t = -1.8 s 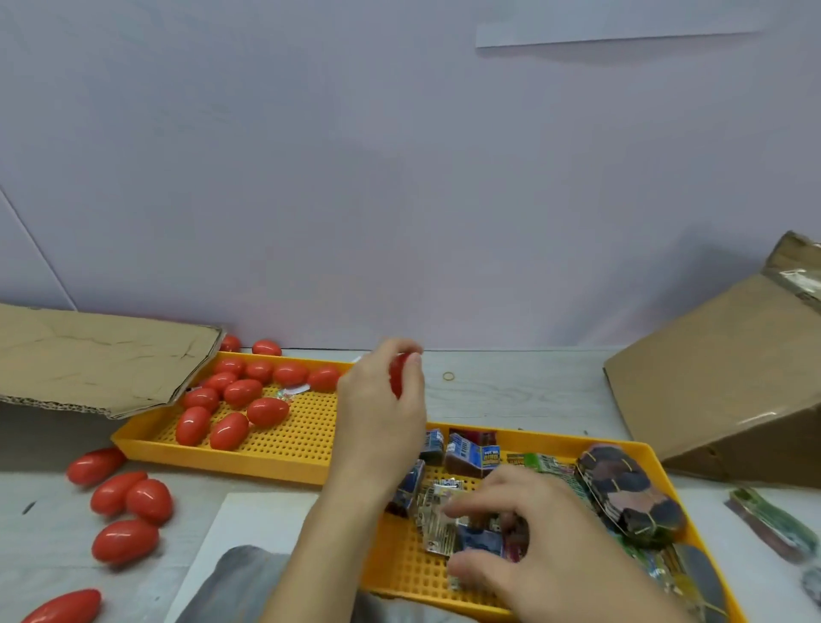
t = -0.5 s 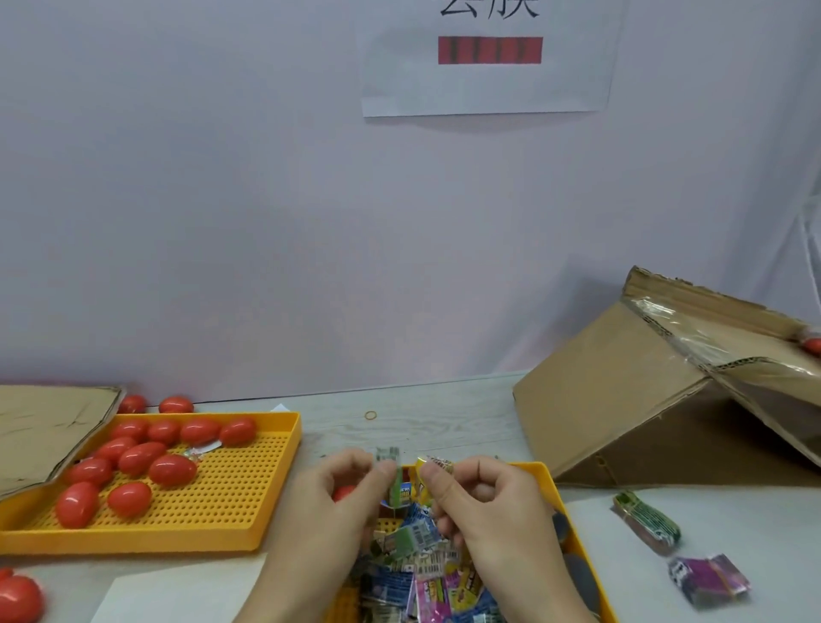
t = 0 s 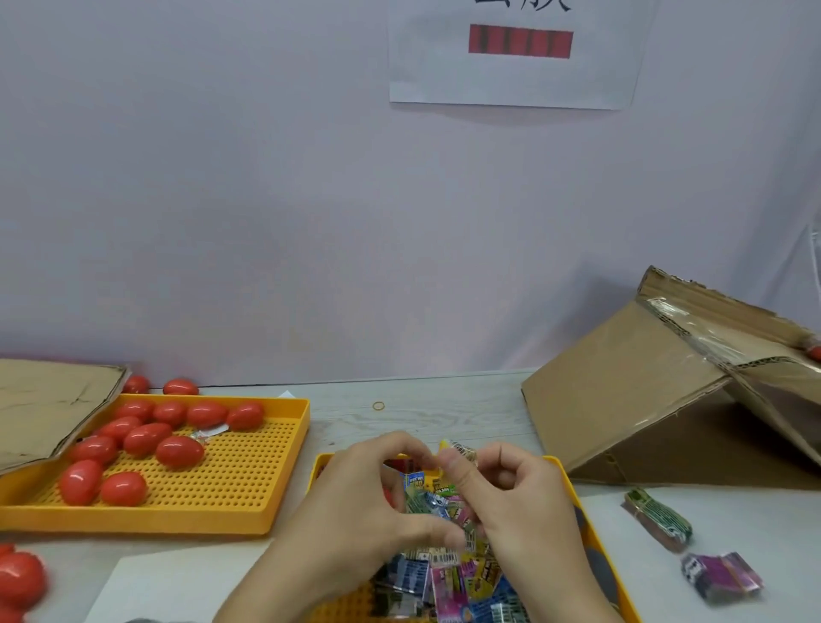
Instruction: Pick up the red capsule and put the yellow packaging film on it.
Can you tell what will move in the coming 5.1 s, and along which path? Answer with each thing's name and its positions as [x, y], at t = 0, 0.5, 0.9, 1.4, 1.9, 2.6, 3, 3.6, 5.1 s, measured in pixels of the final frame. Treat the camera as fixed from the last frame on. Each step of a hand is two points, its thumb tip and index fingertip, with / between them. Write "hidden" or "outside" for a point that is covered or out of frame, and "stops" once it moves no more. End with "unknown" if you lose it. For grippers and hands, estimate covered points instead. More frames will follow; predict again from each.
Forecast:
red plastic capsule: [390, 488] [358, 470] [369, 485] [383, 504] [380, 484] [374, 495] [377, 496] [375, 476] [410, 453]
yellow packaging film: [449, 452] [424, 463] [448, 475] [431, 471] [448, 465] [412, 459] [427, 446] [435, 452] [450, 448]
left hand: [481, 531]/[442, 463] [427, 468]/[422, 471] [449, 481]/[444, 503] [424, 435]/[400, 514] [455, 476]/[441, 492] [411, 425]/[378, 486] [416, 430]/[426, 463] [440, 461]/[441, 463] [431, 446]/[424, 445]
right hand: [439, 451]/[456, 487] [429, 476]/[429, 479] [454, 465]/[458, 476] [424, 463]/[445, 475] [440, 455]/[460, 456] [409, 479]/[403, 476] [430, 461]/[427, 471] [447, 440]/[435, 447] [448, 447]/[448, 461]

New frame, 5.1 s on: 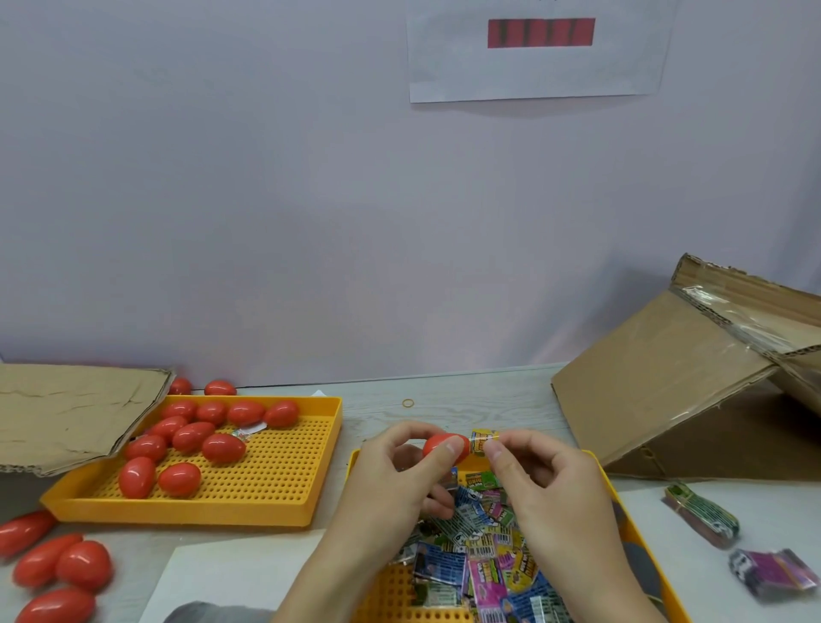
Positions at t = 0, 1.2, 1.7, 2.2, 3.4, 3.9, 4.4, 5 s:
red plastic capsule: [444, 447] [452, 456] [457, 458] [460, 458] [458, 452] [449, 462] [455, 454] [458, 451]
yellow packaging film: [484, 442] [477, 448] [477, 455] [480, 456] [473, 446] [463, 453] [472, 449] [475, 446]
left hand: [465, 440]/[457, 440] [466, 454]/[467, 437] [481, 471]/[470, 438] [483, 472]/[474, 442] [474, 451]/[466, 440] [478, 460]/[475, 445] [472, 446]/[464, 433] [472, 453]/[472, 436]
right hand: [482, 441]/[482, 455] [476, 446]/[477, 453] [479, 440]/[475, 443] [482, 439]/[478, 439] [444, 476]/[457, 436] [443, 484]/[445, 438] [443, 475]/[459, 454] [450, 473]/[463, 460]

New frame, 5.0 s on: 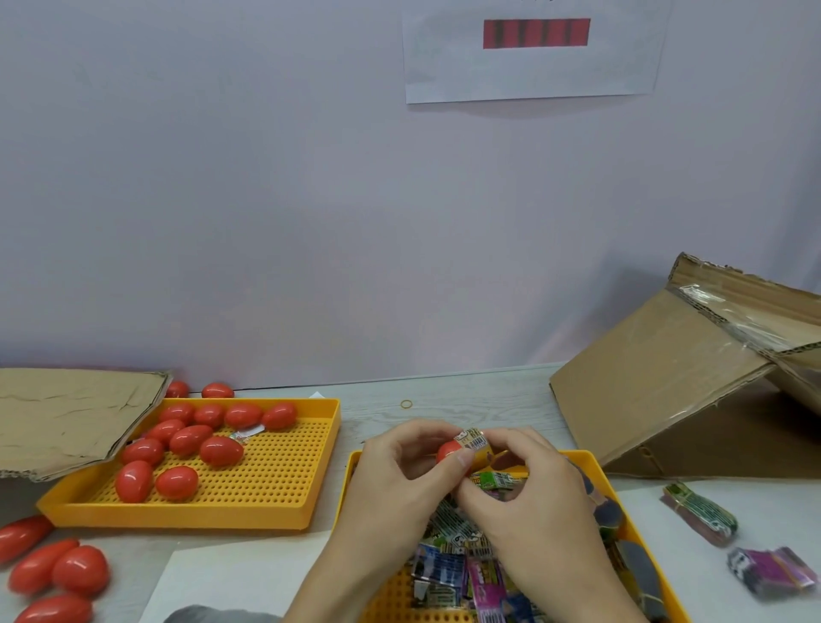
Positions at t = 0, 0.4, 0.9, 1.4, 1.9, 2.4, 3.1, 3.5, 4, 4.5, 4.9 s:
red plastic capsule: [457, 452] [455, 453] [457, 456] [453, 448] [466, 454] [463, 454] [465, 454] [461, 458] [463, 446] [451, 431] [464, 451]
yellow packaging film: [473, 447] [473, 449] [477, 451] [469, 441] [472, 450] [461, 453] [464, 460] [462, 455] [466, 440] [452, 425] [467, 443]
left hand: [471, 454]/[470, 437] [467, 455]/[470, 438] [476, 462]/[473, 437] [465, 448]/[469, 432] [473, 453]/[467, 442] [467, 452]/[462, 452] [464, 447]/[481, 459] [455, 433]/[491, 468] [447, 436]/[479, 462] [450, 434]/[468, 435] [457, 434]/[467, 454]
right hand: [448, 474]/[461, 461] [480, 440]/[472, 447] [479, 441]/[474, 442] [442, 474]/[463, 442] [448, 473]/[461, 433] [444, 486]/[446, 428] [441, 470]/[446, 413] [439, 477]/[445, 416] [441, 465]/[450, 418] [442, 460]/[440, 422] [441, 463]/[439, 424]

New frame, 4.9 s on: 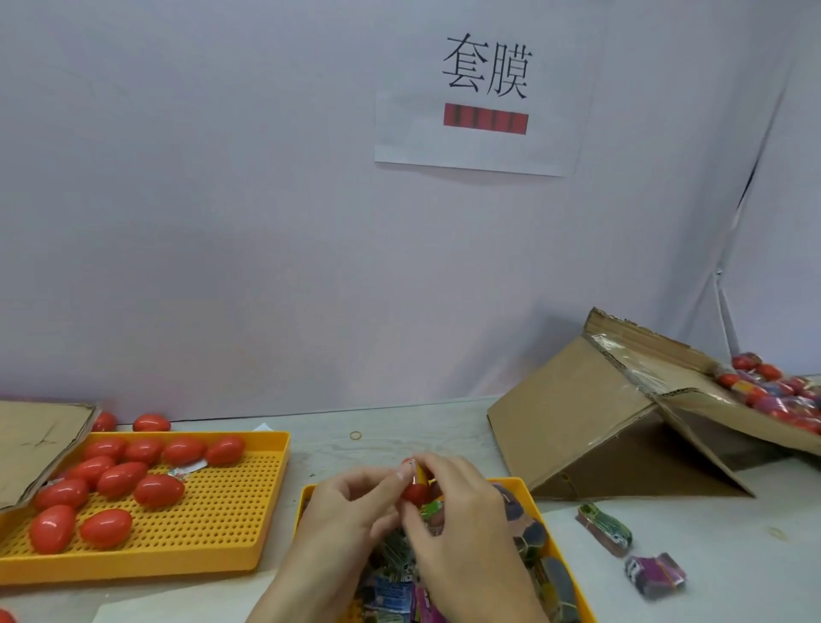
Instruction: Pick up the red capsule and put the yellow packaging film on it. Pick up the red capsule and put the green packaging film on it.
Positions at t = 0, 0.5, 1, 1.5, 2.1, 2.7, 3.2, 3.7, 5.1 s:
red plastic capsule: [416, 483] [625, 302] hidden hidden hidden hidden hidden hidden hidden
yellow packaging film: [418, 475] [624, 296] hidden hidden hidden hidden hidden hidden hidden
red plastic capsule: [159, 491] [159, 491] [159, 491] [184, 498] [359, 447] [340, 484] [358, 515] [361, 525] [377, 531]
green packaging film: hidden hidden hidden hidden [409, 553] [393, 521] [405, 489] [402, 503] [404, 514]
left hand: [410, 468]/[417, 485] [356, 442]/[381, 460] [262, 438]/[274, 440] [191, 498]/[194, 465] [380, 440]/[374, 424] [350, 472]/[360, 464] [416, 487]/[411, 481] [409, 502]/[398, 507] [400, 506]/[400, 528]
right hand: [394, 495]/[394, 459] [630, 293]/[611, 296] [366, 490]/[341, 499] [426, 540]/[416, 552] [382, 552]/[393, 531] [391, 542]/[404, 538] [401, 494]/[389, 491] [402, 513]/[388, 515] [408, 487]/[400, 528]

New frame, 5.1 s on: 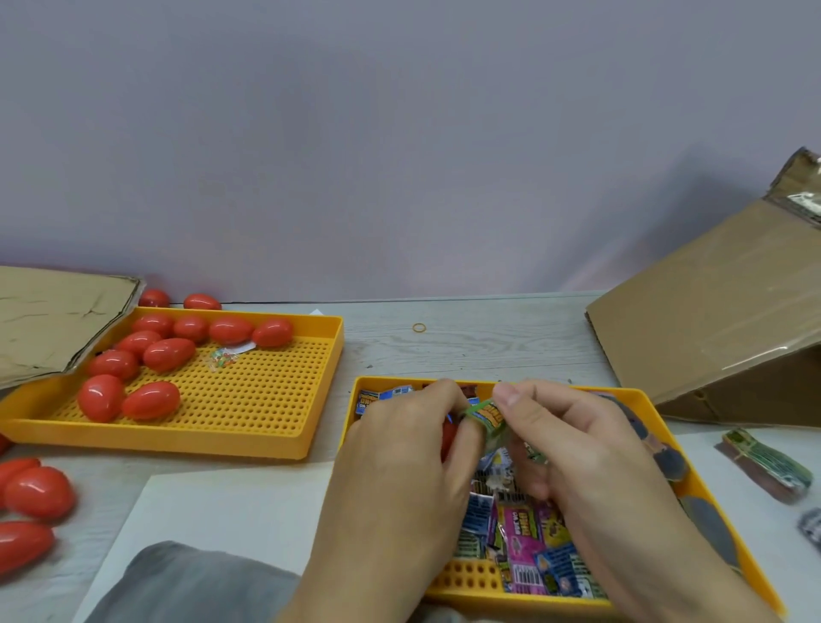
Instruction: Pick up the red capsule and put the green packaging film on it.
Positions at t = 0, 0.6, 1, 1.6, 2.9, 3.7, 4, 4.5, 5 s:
red plastic capsule: [448, 438] [435, 400] [475, 399] [464, 392] [482, 413] [479, 407] [475, 413] [476, 406] [477, 406]
green packaging film: [486, 421] [514, 385] [519, 376] [484, 378] [506, 406] [506, 395] [495, 403] [497, 396] [500, 397]
left hand: [480, 412]/[478, 437] [468, 396]/[475, 370] [495, 418]/[488, 371] [491, 402]/[458, 363] [507, 434]/[494, 380] [498, 431]/[493, 386] [498, 428]/[495, 388] [496, 423]/[491, 381] [497, 427]/[488, 383]
right hand: [496, 388]/[479, 438] [544, 362]/[509, 384] [540, 364]/[520, 354] [513, 396]/[492, 376] [521, 384]/[494, 375] [523, 384]/[483, 375] [509, 390]/[482, 378] [497, 385]/[490, 380] [511, 386]/[484, 390]

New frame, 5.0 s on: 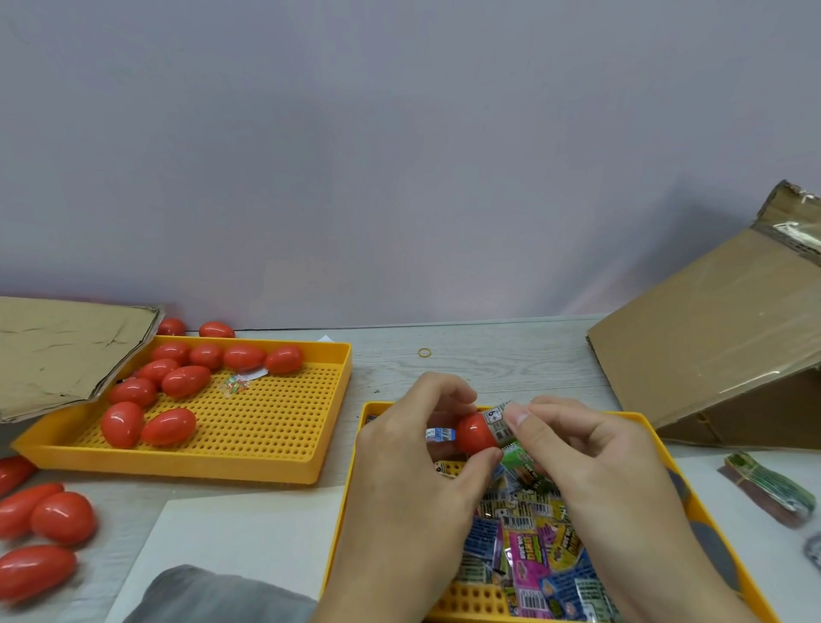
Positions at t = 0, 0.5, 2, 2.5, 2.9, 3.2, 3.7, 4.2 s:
red plastic capsule: [480, 432] [473, 432] [463, 432] [464, 429] [472, 430] stops
green packaging film: [502, 423] [497, 420] [469, 417] [472, 415] [477, 421] [476, 418] [478, 423] [471, 425]
left hand: [500, 452]/[490, 409] [501, 445]/[506, 415] [508, 420]/[514, 431] [464, 391]/[514, 465] [468, 400]/[506, 446] [461, 395]/[506, 444] [464, 404]/[506, 451] [450, 395]/[493, 441]
right hand: [511, 413]/[486, 416] [500, 420]/[489, 412] [465, 476]/[457, 396] [445, 470]/[454, 397] [436, 469]/[452, 409] [446, 465]/[454, 412] [451, 476]/[461, 417] [447, 464]/[455, 395]

